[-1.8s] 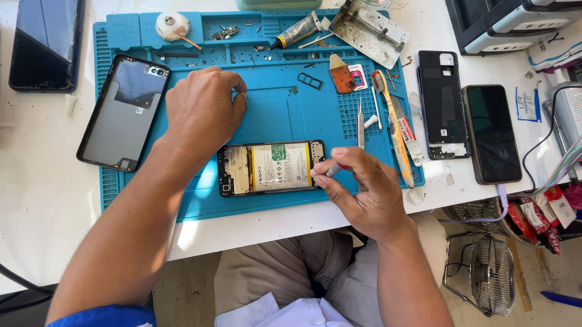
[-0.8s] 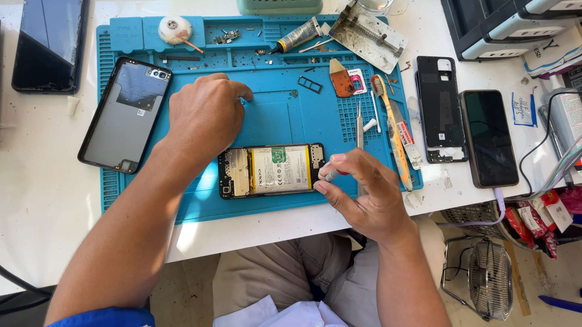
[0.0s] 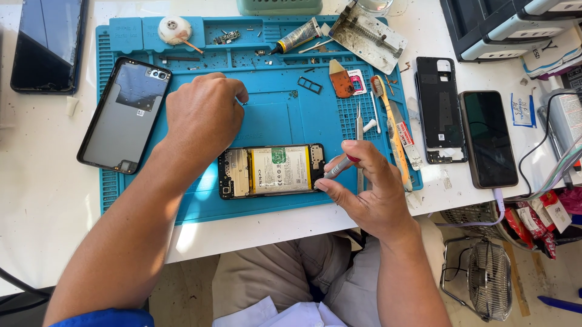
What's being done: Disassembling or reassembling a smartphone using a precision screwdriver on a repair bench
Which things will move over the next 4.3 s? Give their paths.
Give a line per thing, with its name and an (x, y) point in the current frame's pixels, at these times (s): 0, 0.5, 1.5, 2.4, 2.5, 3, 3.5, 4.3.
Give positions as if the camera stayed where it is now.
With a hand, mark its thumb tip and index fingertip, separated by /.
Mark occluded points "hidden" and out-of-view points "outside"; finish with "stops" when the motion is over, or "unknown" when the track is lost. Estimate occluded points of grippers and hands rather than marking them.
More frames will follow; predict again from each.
silver precision screwdriver with red cap: (338, 168) (339, 170) (336, 181) (340, 176) (344, 175) stops
left hand: (229, 100)/(240, 104) (240, 97)/(247, 97) (250, 99)/(255, 99) (284, 140)/(292, 140) (290, 156)/(294, 146) stops
right hand: (324, 183)/(343, 143) (327, 181)/(345, 150) (330, 188)/(343, 170) (334, 183)/(353, 160) (340, 176)/(358, 158) (333, 183)/(354, 154) (335, 187)/(351, 149) (335, 180)/(355, 150)

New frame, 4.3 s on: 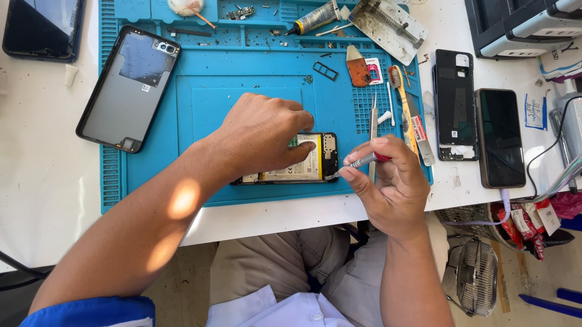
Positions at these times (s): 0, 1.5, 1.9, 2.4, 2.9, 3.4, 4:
left hand: (304, 147)/(304, 133) (303, 133)/(298, 138) (304, 133)/(297, 139) (304, 132)/(298, 140) (303, 126)/(298, 139) (309, 140)/(305, 136) (321, 183)/(325, 170)
right hand: (350, 171)/(376, 141) (350, 167)/(376, 133) (344, 171)/(370, 136) (351, 166)/(374, 131) (346, 172)/(364, 146) (351, 173)/(368, 146) (343, 171)/(371, 140)

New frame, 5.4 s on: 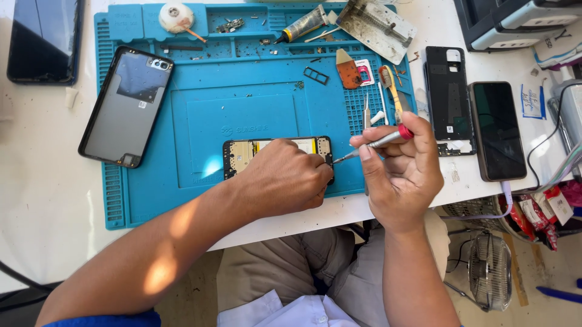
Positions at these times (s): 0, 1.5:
silver precision screwdriver with red cap: (376, 144) (356, 145)
left hand: (319, 182)/(313, 178) (283, 83)/(276, 89)
right hand: (365, 150)/(404, 116) (347, 150)/(375, 127)

